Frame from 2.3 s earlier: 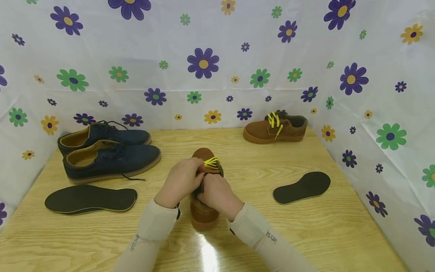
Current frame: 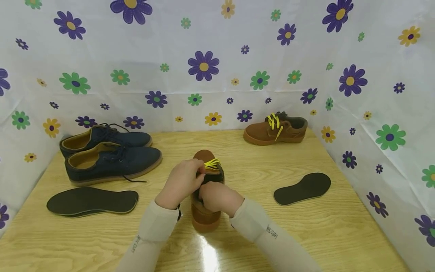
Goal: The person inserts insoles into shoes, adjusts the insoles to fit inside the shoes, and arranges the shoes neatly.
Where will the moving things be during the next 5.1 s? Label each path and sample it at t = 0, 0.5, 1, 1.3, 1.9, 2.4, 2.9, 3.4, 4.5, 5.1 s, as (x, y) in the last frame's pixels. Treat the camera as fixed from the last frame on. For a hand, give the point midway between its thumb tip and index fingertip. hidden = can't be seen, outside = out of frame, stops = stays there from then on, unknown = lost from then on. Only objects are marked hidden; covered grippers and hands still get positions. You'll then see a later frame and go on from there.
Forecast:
right hand: (201, 197) (204, 198) (204, 197) (201, 195) (203, 192) (208, 193) (221, 180) (236, 159) (269, 126) (278, 122)

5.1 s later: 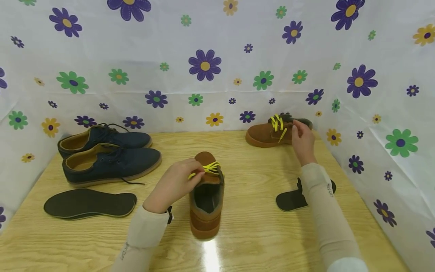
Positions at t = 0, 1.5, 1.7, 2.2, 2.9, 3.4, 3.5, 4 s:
brown shoe with yellow laces: (277, 133) (279, 134) (279, 135) (280, 137) (279, 140) (270, 144) (267, 146) (257, 152)
right hand: (282, 124) (283, 135) (283, 135) (282, 139) (274, 144) (260, 148) (258, 149) (246, 155)

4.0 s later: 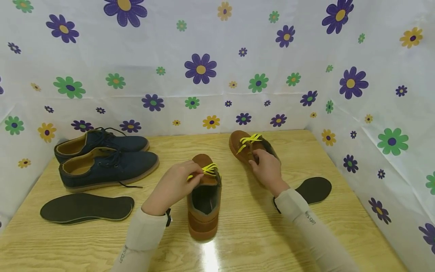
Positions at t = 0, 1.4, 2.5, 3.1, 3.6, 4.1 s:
brown shoe with yellow laces: (253, 153) (242, 175) (239, 183) (239, 185) (241, 191) (241, 191)
right hand: (242, 156) (229, 175) (224, 184) (224, 190) (229, 194) (277, 163)

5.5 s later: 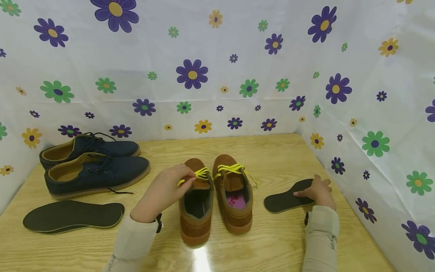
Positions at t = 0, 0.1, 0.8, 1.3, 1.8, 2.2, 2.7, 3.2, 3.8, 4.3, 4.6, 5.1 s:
black insole: (292, 197) (293, 197) (290, 186) (294, 166) (264, 172) (231, 185) (222, 200) (224, 199) (220, 186) (215, 175) (218, 171) (220, 178)
left hand: (190, 178) (191, 178) (191, 179) (192, 179) (199, 170) (211, 185) (212, 191) (207, 194) (184, 185) (173, 165) (166, 155) (197, 175)
right hand: (294, 181) (295, 180) (299, 161) (295, 147) (255, 166) (234, 183) (223, 194) (225, 192) (233, 183) (234, 182) (235, 179) (236, 178)

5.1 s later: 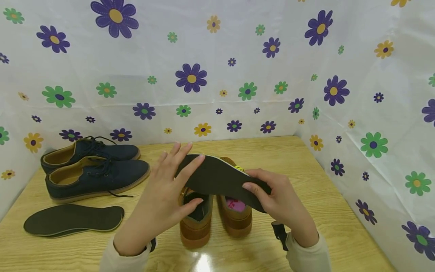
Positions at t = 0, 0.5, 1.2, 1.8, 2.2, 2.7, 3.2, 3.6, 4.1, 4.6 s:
black insole: (219, 180) (218, 191) (214, 183) (215, 188) (249, 163) (263, 198) (264, 213) (264, 214) (268, 218) (258, 225)
left hand: (196, 177) (202, 185) (200, 180) (207, 184) (200, 165) (218, 186) (227, 185) (228, 187) (229, 179) (228, 168)
right hand: (235, 179) (232, 185) (211, 183) (211, 182) (241, 165) (256, 181) (256, 192) (257, 194) (260, 197) (247, 204)

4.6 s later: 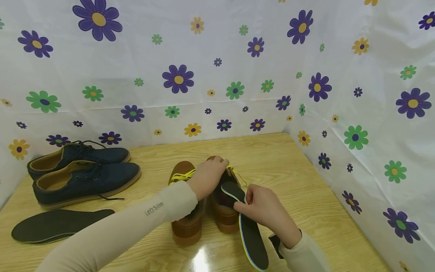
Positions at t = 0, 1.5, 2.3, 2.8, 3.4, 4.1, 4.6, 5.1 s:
black insole: (246, 221) (226, 202) (224, 198) (223, 191) (227, 196) (226, 191) (224, 188) (221, 187)
right hand: (235, 200) (217, 186) (215, 186) (214, 191) (219, 212) (220, 205) (220, 198) (213, 191)

